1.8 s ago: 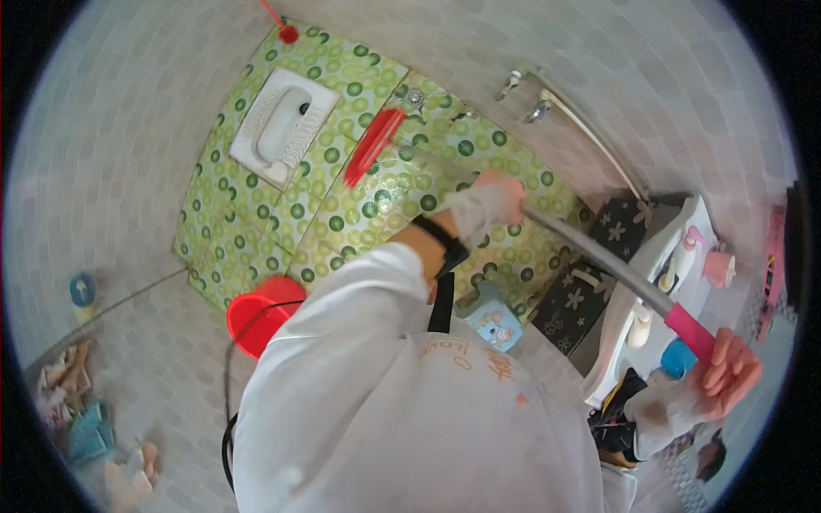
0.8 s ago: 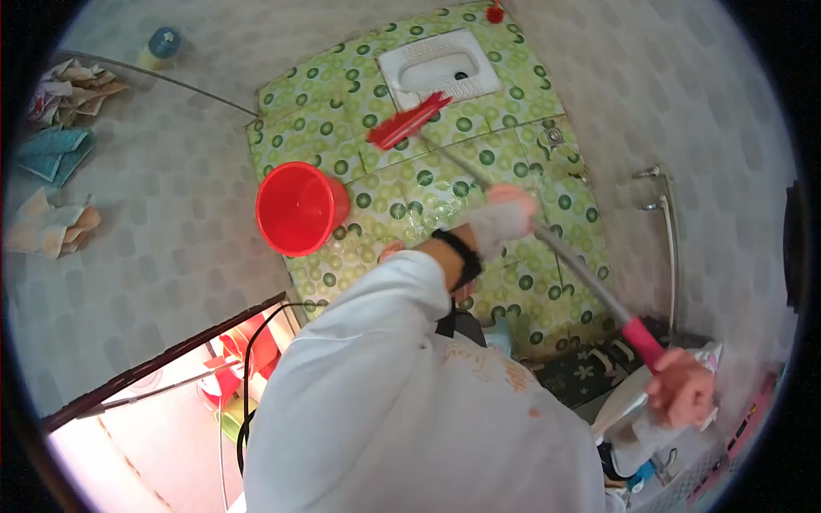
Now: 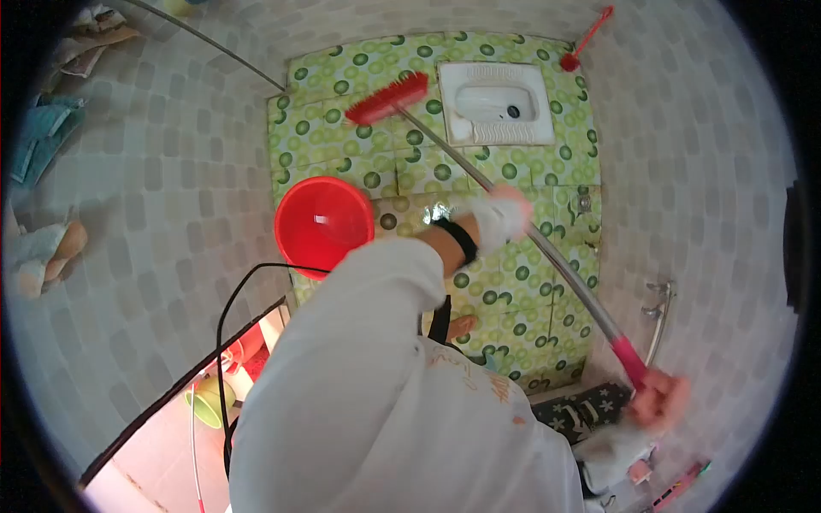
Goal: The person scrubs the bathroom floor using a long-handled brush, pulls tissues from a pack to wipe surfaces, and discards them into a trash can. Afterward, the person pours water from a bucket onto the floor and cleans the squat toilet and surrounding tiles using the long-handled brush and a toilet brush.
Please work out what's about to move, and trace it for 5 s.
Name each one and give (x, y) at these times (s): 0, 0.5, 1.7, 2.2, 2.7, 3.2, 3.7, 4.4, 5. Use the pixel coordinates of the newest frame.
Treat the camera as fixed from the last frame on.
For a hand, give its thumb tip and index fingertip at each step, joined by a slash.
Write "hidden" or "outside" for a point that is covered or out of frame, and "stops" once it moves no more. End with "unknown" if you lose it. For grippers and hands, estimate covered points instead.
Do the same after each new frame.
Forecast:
long-handled red floor brush: (531, 232) (487, 160) (310, 105) (300, 14) outside outside outside outside outside
left hand: (515, 228)/(512, 225) (481, 172)/(483, 166) (349, 110)/(344, 110) (328, 45)/(325, 46) outside outside outside outside (308, 14)/(308, 17)
right hand: (668, 389)/(658, 388) (703, 339)/(686, 341) unknown

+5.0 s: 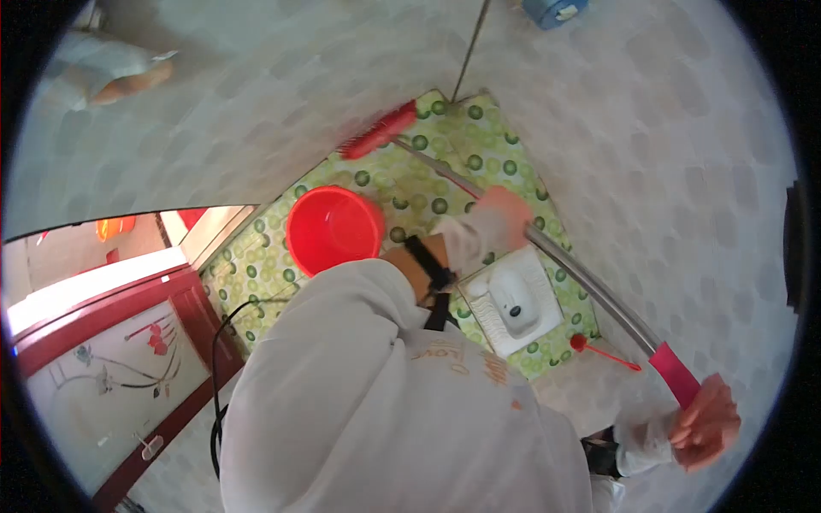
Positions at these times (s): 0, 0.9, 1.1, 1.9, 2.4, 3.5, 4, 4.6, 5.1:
long-handled red floor brush: (536, 236) (573, 227) (605, 217) (636, 185) (653, 198) (606, 246) (603, 278) (582, 404) (569, 447)
left hand: (520, 235)/(518, 229) (563, 229)/(561, 223) (591, 217)/(589, 211) (621, 187)/(616, 180) (622, 199)/(620, 191) (584, 247)/(584, 238) (569, 266)/(566, 253) (570, 389)/(573, 381) (555, 424)/(557, 423)
right hand: (710, 411)/(712, 399) (738, 412)/(735, 411) unknown

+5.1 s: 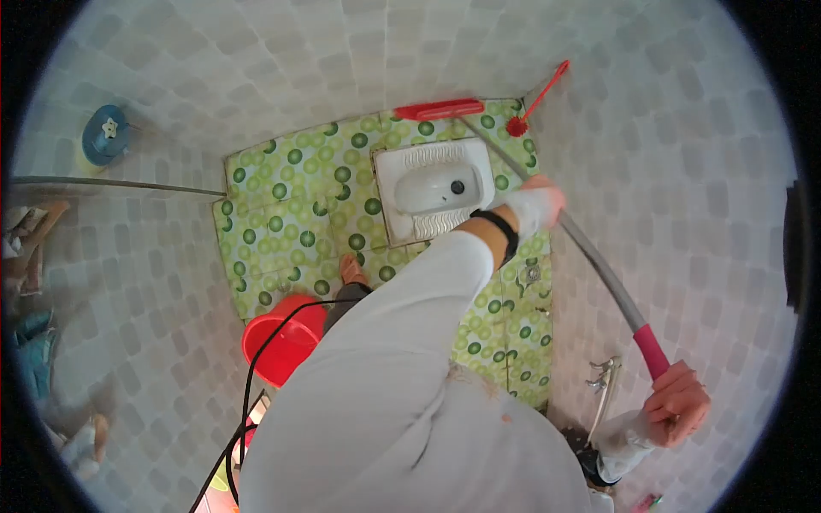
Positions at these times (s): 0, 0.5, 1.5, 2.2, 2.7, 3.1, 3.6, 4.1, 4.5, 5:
long-handled red floor brush: (566, 222) (440, 252) (329, 377) (287, 359) (419, 410) (529, 421) (527, 383) (494, 352) (456, 338) (437, 332)
red plastic bucket: (285, 340) (285, 343) (285, 350) (306, 322) (282, 315) (338, 311) (368, 329) (284, 340) (264, 329) (265, 333)
left hand: (547, 215)/(549, 211) (420, 244)/(414, 237) (314, 385)/(308, 377) (313, 381)/(317, 380) (296, 364)/(297, 361) (329, 362)/(324, 354) (344, 374)/(334, 371) (269, 367)/(266, 367) (238, 327)/(235, 327) (252, 333)/(245, 328)
right hand: (686, 399)/(669, 410) (623, 343)/(626, 357) outside (290, 409)/(291, 379) (453, 490)/(451, 468) (588, 471)/(569, 460) (610, 436)/(599, 430) (597, 438)/(592, 428) (557, 445)/(542, 444) (492, 412)/(483, 416)

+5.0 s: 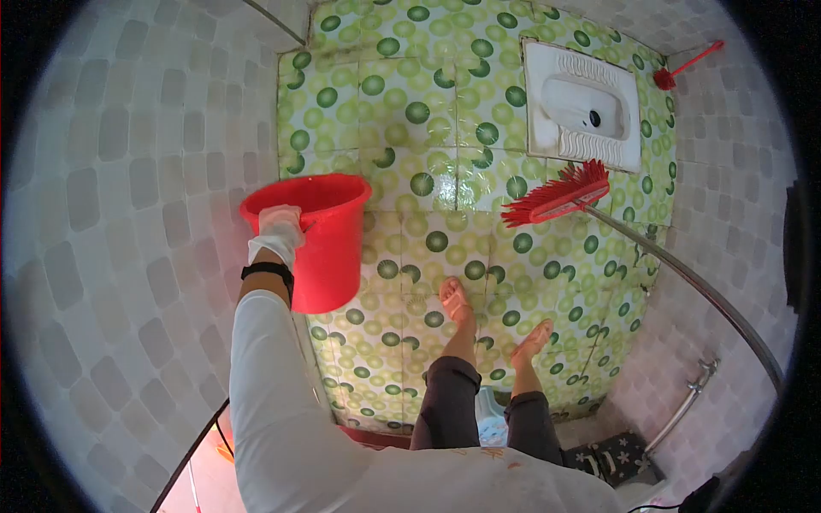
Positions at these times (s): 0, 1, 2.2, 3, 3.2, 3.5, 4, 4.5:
long-handled red floor brush: (680, 268) (662, 310) (681, 385) (681, 414) (668, 417) (661, 412) (694, 386) hidden
red plastic bucket: (314, 239) (332, 172) (536, 304) (659, 382) (659, 377) (668, 372) stops
left hand: (307, 224)/(295, 214) (256, 99)/(262, 84) (472, 303)/(465, 303) (616, 395)/(613, 394) (621, 389)/(619, 388) (633, 384)/(635, 380) (709, 392)/(716, 384) unknown

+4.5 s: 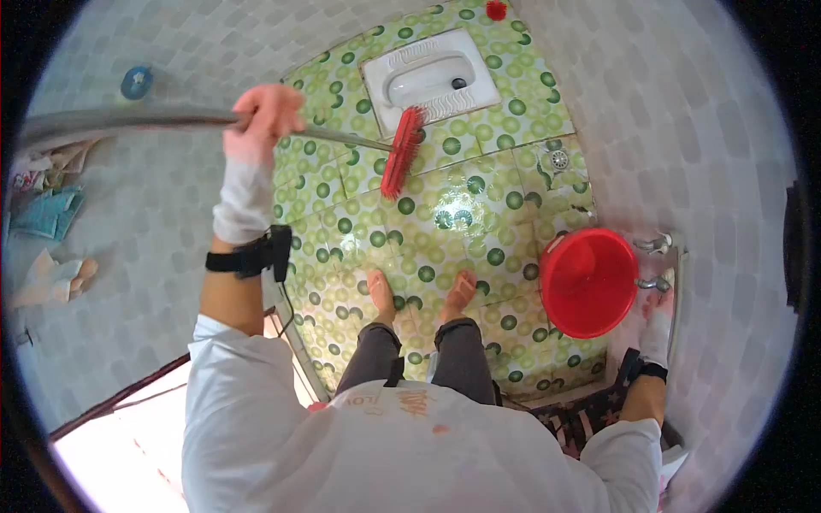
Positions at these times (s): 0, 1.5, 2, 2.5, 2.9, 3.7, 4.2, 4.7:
long-handled red floor brush: (224, 119) (135, 328) stops
yellow tissue pack: hidden hidden hidden hidden hidden (61, 318) (99, 347) (124, 378)
white tissue: hidden hidden hidden hidden hidden (55, 299) (90, 330) (113, 364)
left hand: (280, 89)/(294, 91) (134, 319)/(142, 328) unknown
right hand: (653, 289)/(659, 282) (94, 315)/(115, 302) (74, 256)/(92, 217) (139, 207)/(174, 184) (86, 182)/(100, 117) (67, 314)/(61, 308) (99, 342)/(99, 334) (125, 375)/(128, 369)

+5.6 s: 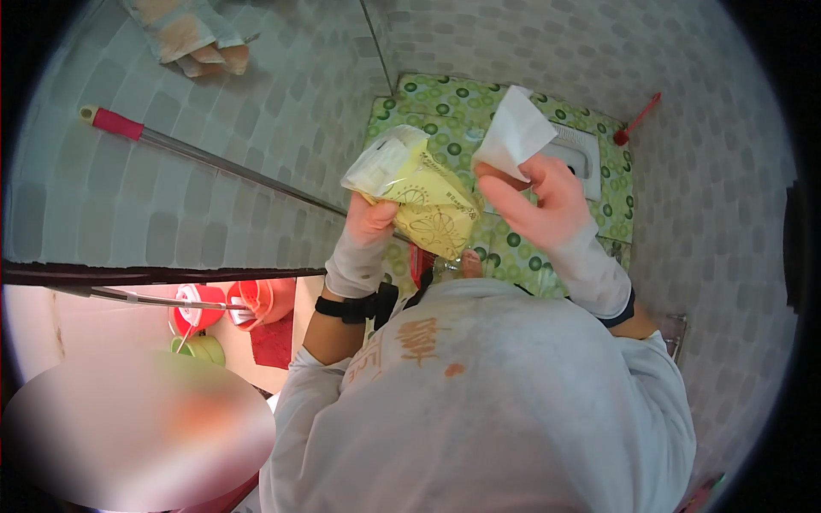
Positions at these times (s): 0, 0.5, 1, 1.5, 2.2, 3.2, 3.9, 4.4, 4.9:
yellow tissue pack: (414, 190) (445, 182) (487, 178) (489, 163) (499, 141) (524, 100) (541, 100) (454, 102) (427, 103)
white tissue: (516, 133) (492, 147) (534, 155) (529, 147) (544, 146) (610, 187) (571, 179) (569, 176) (572, 156)
white tissue: hidden hidden hidden hidden hidden hidden hidden (502, 83) (519, 79)
left hand: (402, 197)/(405, 162) (442, 171)/(440, 138) (451, 159)/(474, 140) (472, 149)/(490, 128) (486, 138)/(501, 115) (483, 80)/(506, 69) (518, 90)/(527, 80) (390, 84)/(445, 64) (373, 95)/(402, 72)
right hand: (494, 178)/(496, 172) (498, 200)/(519, 196) (530, 185)/(531, 183) (544, 198)/(529, 167) (531, 168)/(523, 155) (593, 129)/(576, 102) (547, 124)/(540, 120) (547, 106)/(535, 99) (587, 74)/(575, 52)

